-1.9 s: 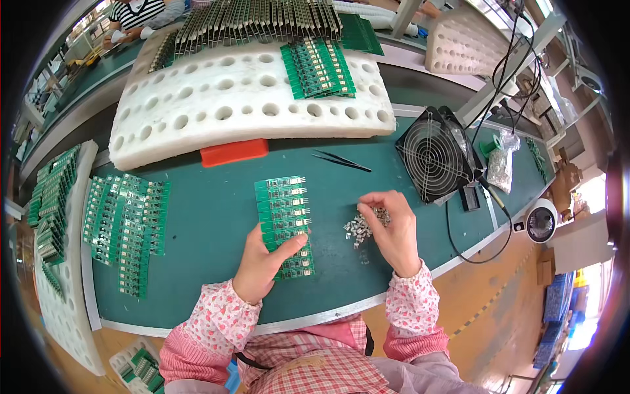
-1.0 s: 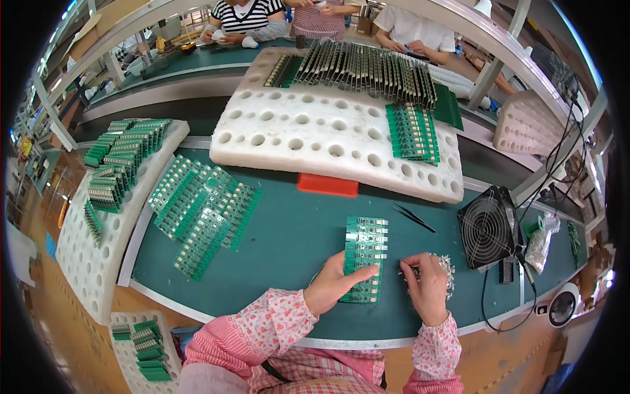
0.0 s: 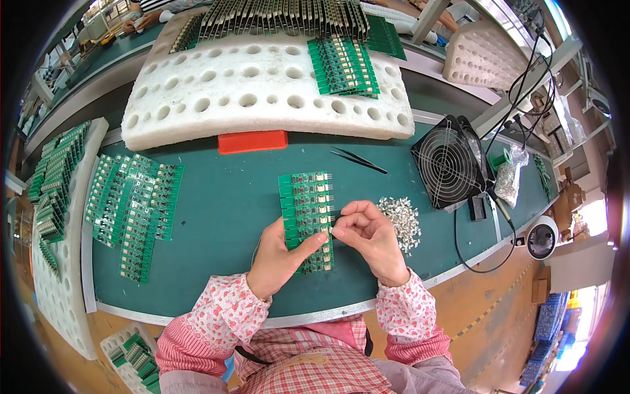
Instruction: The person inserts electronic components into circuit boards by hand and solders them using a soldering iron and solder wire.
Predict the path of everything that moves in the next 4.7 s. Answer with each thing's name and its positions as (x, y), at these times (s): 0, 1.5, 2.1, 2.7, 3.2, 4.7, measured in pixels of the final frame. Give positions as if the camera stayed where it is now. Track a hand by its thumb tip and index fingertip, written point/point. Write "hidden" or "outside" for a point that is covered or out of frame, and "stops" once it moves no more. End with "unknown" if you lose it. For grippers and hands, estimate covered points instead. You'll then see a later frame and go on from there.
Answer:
small white electronic component: hidden hidden hidden (345, 227) (332, 233) hidden
left hand: (324, 237)/(322, 222) (330, 247)/(320, 213) (327, 243)/(314, 202) (326, 242)/(314, 206) (325, 239)/(317, 214) (323, 238)/(315, 210)
right hand: (338, 230)/(344, 211) (343, 226)/(352, 207) (359, 227)/(362, 223) (351, 231)/(344, 218) (337, 232)/(335, 228) (360, 216)/(364, 210)

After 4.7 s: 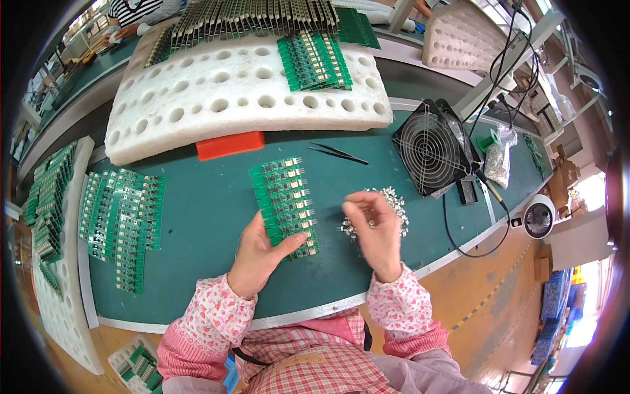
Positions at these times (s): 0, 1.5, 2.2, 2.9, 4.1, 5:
small white electronic component: hidden (325, 218) (315, 224) (315, 225) hidden hidden
right hand: (342, 210)/(347, 202) (334, 220)/(330, 216) (321, 222)/(316, 222) (319, 225)/(317, 224) (347, 233)/(349, 227) (337, 236)/(341, 228)

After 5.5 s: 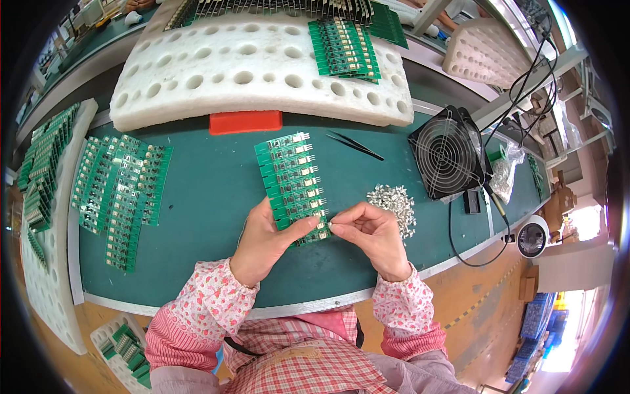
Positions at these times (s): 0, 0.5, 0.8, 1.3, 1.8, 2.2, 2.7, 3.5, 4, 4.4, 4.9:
small white electronic component: hidden hidden hidden hidden hidden hidden (340, 222) (347, 215) (330, 228) stops
right hand: (336, 230)/(337, 223) (336, 228)/(339, 214) (338, 226)/(345, 208) (336, 230)/(343, 206) (336, 233)/(340, 208) (334, 231)/(343, 207) (351, 227)/(354, 217) (350, 218)/(349, 216) (335, 228)/(333, 227) stops

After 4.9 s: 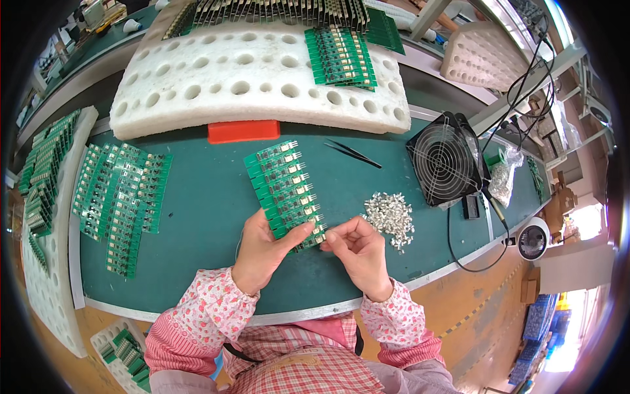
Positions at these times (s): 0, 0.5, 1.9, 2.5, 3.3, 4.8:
green circuit board panel: (285, 196) (284, 196) (281, 200) (264, 206) (297, 203) (297, 268)
left hand: (310, 227)/(304, 207) (306, 225)/(301, 207) (288, 217)/(292, 199) (267, 236)/(276, 213) (313, 236)/(314, 215) (246, 230)/(256, 239)
right hand: (328, 236)/(330, 235) (325, 235)/(329, 233) (489, 224)/(480, 214) (494, 207)/(484, 200) (308, 255)/(315, 228) (332, 282)/(337, 255)

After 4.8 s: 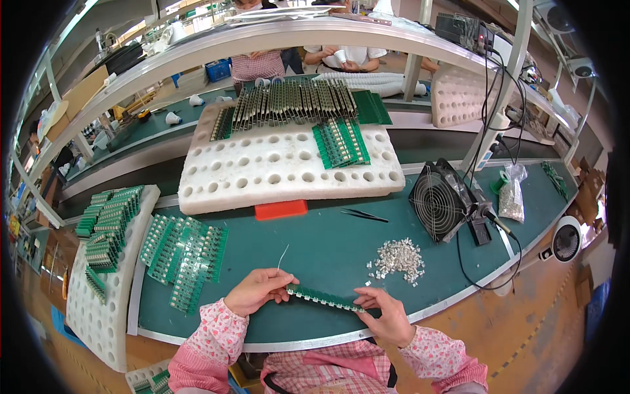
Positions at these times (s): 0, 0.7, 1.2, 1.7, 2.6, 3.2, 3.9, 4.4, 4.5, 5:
green circuit board panel: (326, 299) (327, 315) stops
soldering iron: (498, 223) (498, 223) (498, 223) (498, 223) (498, 223) (498, 223) (498, 212) (456, 306) (440, 320) (415, 331)
thin solder wire: (280, 264) (278, 280) (278, 284) (280, 286) (283, 291) (268, 283) (327, 337) (326, 350) stops
left hand: (287, 275)/(295, 283) (293, 305)/(296, 301) (291, 310)/(291, 304) (291, 312)/(292, 306) (292, 315)/(293, 308) (282, 304)/(282, 300) (335, 339)/(327, 344) (351, 347)/(345, 347) stops
right hand: (358, 312)/(358, 289) (373, 314)/(361, 304) (370, 315)/(363, 307) (371, 319)/(359, 312) (372, 322)/(359, 312) (432, 282)/(431, 269) (508, 205)/(495, 205) (482, 300)/(463, 298) (457, 315)/(443, 314) (418, 334)/(419, 328)

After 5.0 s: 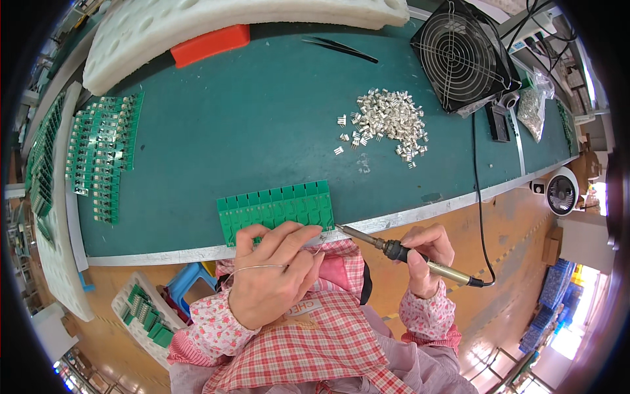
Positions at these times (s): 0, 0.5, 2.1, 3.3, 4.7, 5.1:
soldering iron: (408, 255) (404, 250) (389, 261) (375, 264) (359, 270) (357, 267)
thin solder wire: (279, 265) (278, 265) (273, 257) (268, 253) (259, 254) (260, 254)
left hand: (313, 259)/(302, 263) (315, 259)/(304, 263) (308, 255)/(292, 266) (302, 254)/(286, 264) (293, 253)/(278, 264) (295, 255)/(284, 260)
right hand: (408, 253)/(410, 241) (409, 247)/(409, 237) (398, 254)/(403, 247) (391, 257)/(395, 249) (381, 260)/(385, 252) (380, 259)/(384, 251)

